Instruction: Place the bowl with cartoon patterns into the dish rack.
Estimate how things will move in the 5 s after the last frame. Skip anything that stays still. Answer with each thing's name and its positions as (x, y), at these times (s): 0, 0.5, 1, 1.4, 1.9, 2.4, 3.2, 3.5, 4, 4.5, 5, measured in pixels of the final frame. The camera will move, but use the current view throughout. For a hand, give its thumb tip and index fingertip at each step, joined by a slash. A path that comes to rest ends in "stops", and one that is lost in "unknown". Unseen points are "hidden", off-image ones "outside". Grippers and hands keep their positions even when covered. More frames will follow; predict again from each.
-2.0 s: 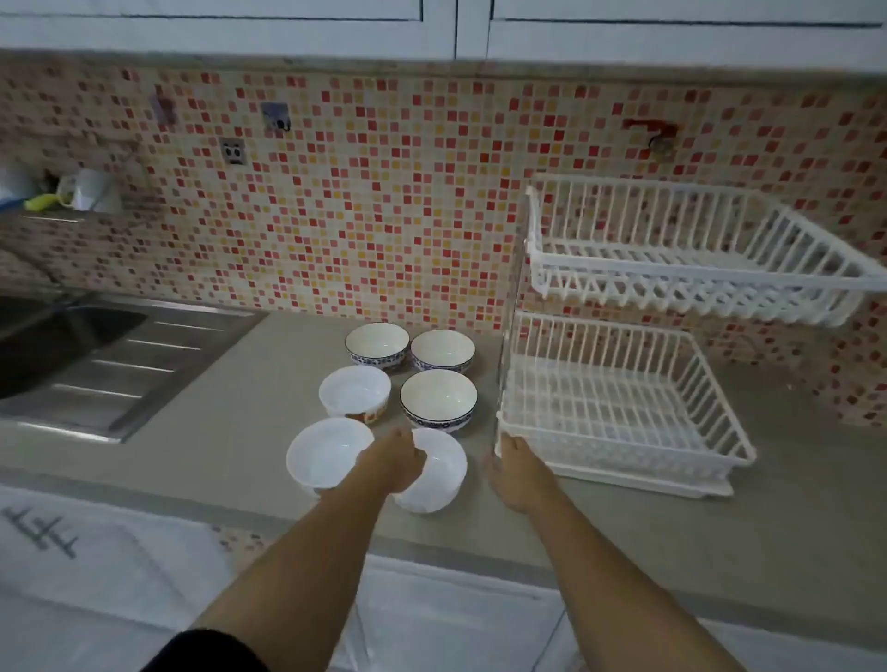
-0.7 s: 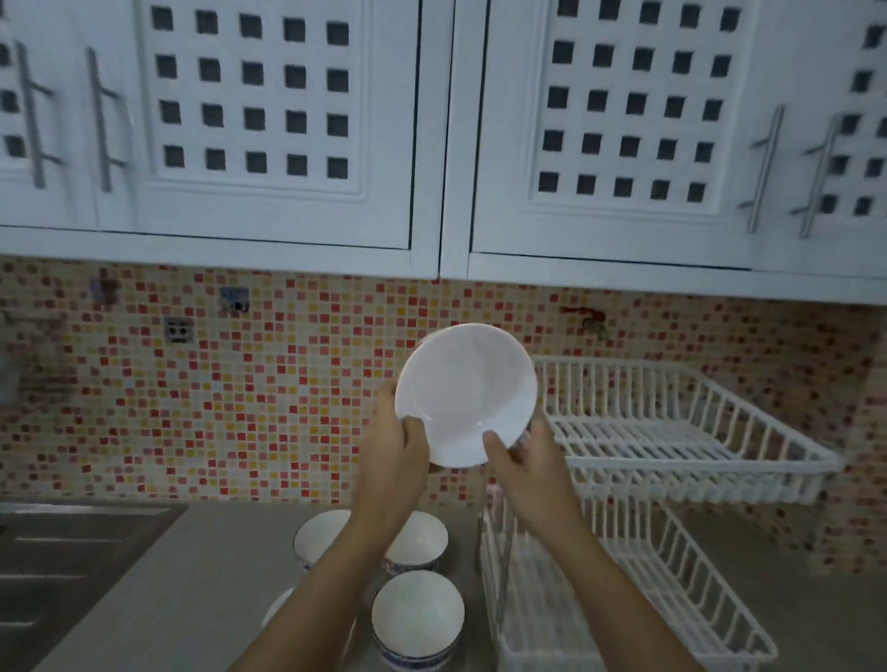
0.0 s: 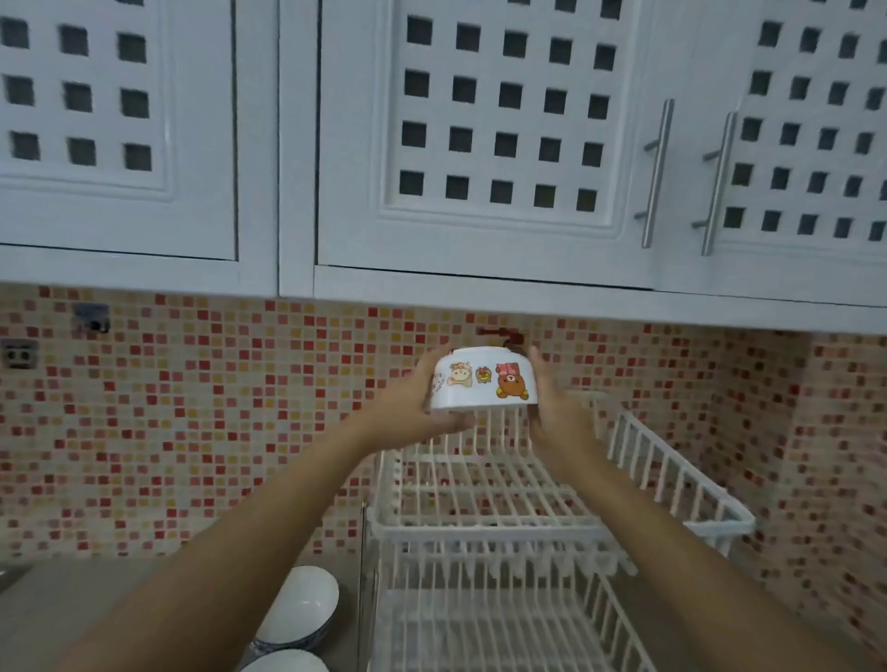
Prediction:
white cartoon bear bowl: (482, 380) (477, 427) (463, 467) (458, 483) stops
white cartoon bear bowl: outside outside outside outside outside outside (177, 518) (348, 400) (502, 387) (503, 382) (475, 429)
left hand: (474, 421)/(459, 344) (478, 448)/(468, 394) (458, 486)/(454, 430) (460, 437)/(455, 383) (254, 436)/(240, 415) outside (61, 561)/(91, 505) (297, 441)/(315, 402) (469, 364)/(485, 306) (465, 388)/(471, 332) (478, 445)/(470, 397)
right hand: (525, 402)/(531, 344) (499, 444)/(503, 391) (496, 496)/(481, 432) (487, 434)/(496, 383) (278, 442)/(305, 393) outside (189, 506)/(224, 487) (361, 404)/(381, 384) (482, 416)/(516, 345) (516, 430)/(523, 354) (495, 473)/(487, 408)

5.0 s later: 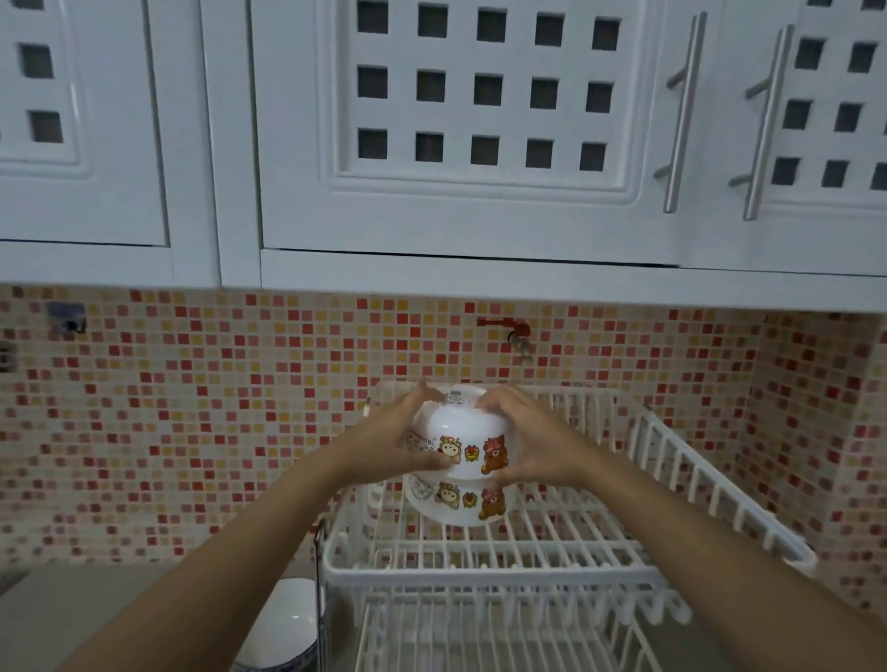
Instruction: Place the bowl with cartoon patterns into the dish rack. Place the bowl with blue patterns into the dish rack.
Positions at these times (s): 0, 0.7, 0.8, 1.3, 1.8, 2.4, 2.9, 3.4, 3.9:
white cartoon bear bowl: (459, 435) (447, 467) stops
white cartoon bear bowl: outside outside outside outside outside (78, 592) (221, 432) (440, 389) (476, 432)
left hand: (457, 457)/(450, 397) (431, 416)/(424, 364) (384, 371)/(378, 338) (73, 556)/(71, 547) outside outside (110, 389)/(119, 304) (357, 371)/(365, 306) (465, 504)/(459, 372)
right hand: (479, 490)/(473, 410) (454, 456)/(457, 379) (407, 405)/(419, 343) (133, 616)/(181, 606) outside (7, 664)/(105, 597) (230, 475)/(266, 369) (463, 412)/(480, 354) (494, 510)/(489, 387)

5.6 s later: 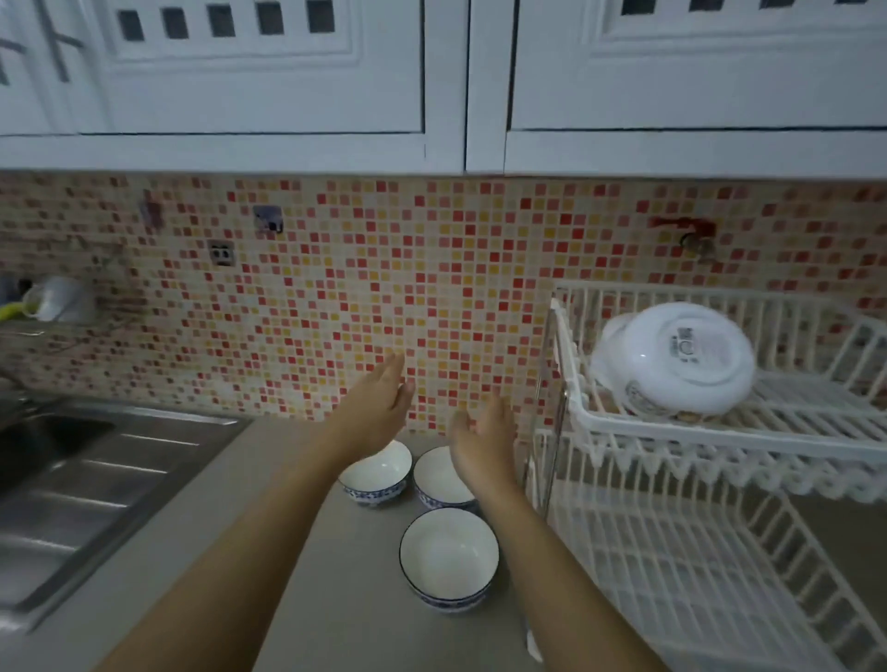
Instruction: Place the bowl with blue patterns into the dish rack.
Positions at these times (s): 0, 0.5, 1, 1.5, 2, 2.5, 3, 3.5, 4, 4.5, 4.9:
bowl with dark blue patterned bands: (449, 557) (442, 567) (435, 553) (383, 413) (509, 286) (817, 244) (865, 322) (774, 389) (759, 400) (770, 387) (770, 387)
left hand: (413, 382)/(400, 352) (410, 558)/(388, 568) (383, 572)/(387, 564) (324, 441)/(325, 409) (441, 244)/(433, 183) outside/(838, 140) outside/(883, 279) (824, 429)/(781, 352) (830, 437)/(779, 358) (849, 285)/(822, 246) (636, 281)/(598, 249)
right hand: (459, 407)/(488, 385) (458, 595)/(477, 611) (452, 580)/(462, 581) (407, 453)/(422, 419) (589, 318)/(611, 231) outside outside (860, 428)/(796, 345) (854, 440)/(791, 363) (886, 308)/(862, 270) (670, 322)/(664, 277)

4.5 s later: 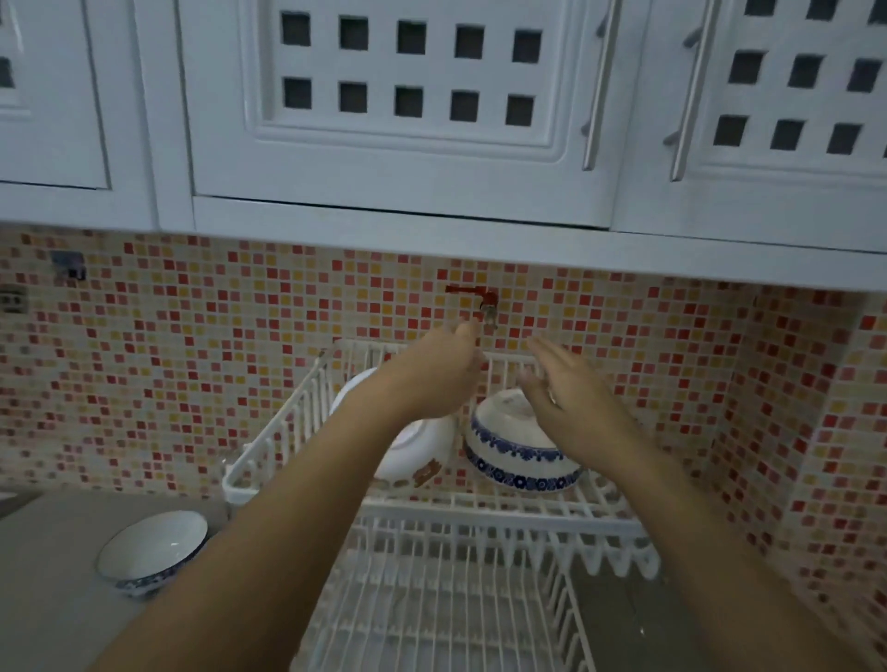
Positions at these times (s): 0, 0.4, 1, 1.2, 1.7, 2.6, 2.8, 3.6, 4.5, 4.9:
blue floral bowl: (157, 578) (157, 578) (157, 578) (157, 578) (147, 573) (27, 449) (19, 392) (423, 310) (519, 422) (515, 434)
left hand: (476, 348)/(476, 311) (231, 339)/(242, 306) (28, 499)/(43, 486) (37, 550)/(46, 547) (72, 571)/(82, 575) outside outside (338, 340)/(384, 267) (511, 459)/(501, 384) (507, 473)/(498, 394)
right hand: (507, 370)/(514, 334) (273, 382)/(306, 336) (66, 562)/(112, 544) (80, 591)/(117, 590) (113, 593)/(150, 594) (44, 456)/(73, 415) (57, 381)/(55, 352) (478, 319)/(481, 253) (538, 483)/(526, 371) (541, 495)/(526, 395)

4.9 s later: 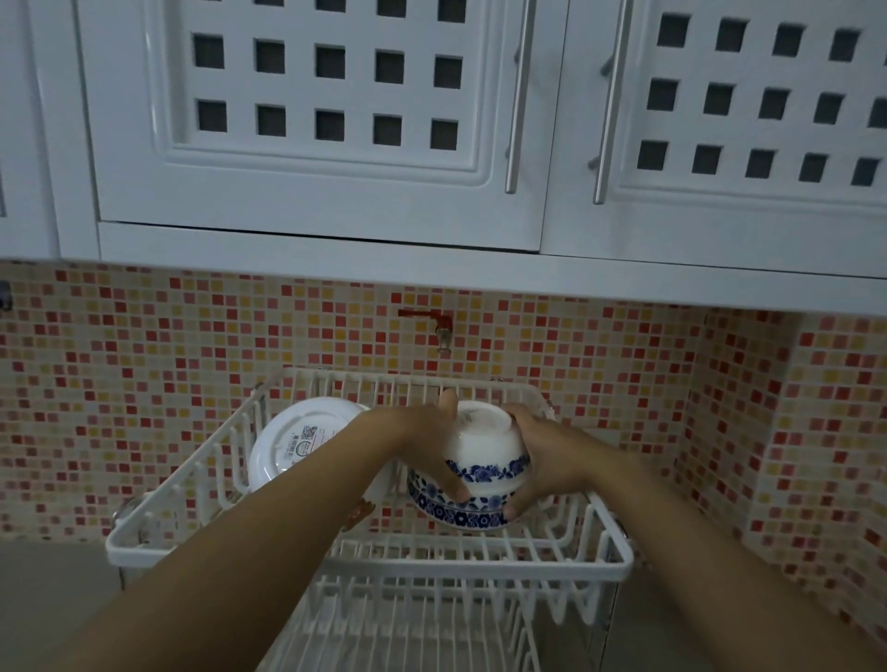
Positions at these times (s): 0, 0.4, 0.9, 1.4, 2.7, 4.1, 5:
blue floral bowl: (475, 456) (475, 460) (423, 456) (423, 456) (423, 456) (423, 456) hidden
blue floral bowl: (179, 616) (179, 616) (179, 616) (179, 616) (155, 604) (318, 319) (483, 454)
left hand: (466, 498)/(460, 413) (471, 489)/(461, 407) (347, 360)/(349, 334) (45, 380)/(78, 365) (111, 591)/(113, 595) (189, 267)/(283, 274) (463, 530)/(475, 410)
right hand: (502, 521)/(490, 413) (513, 517)/(495, 404) (361, 398)/(386, 352) (65, 410)/(142, 381) (161, 635)/(184, 614) (384, 321)/(366, 269) (490, 529)/(495, 384)

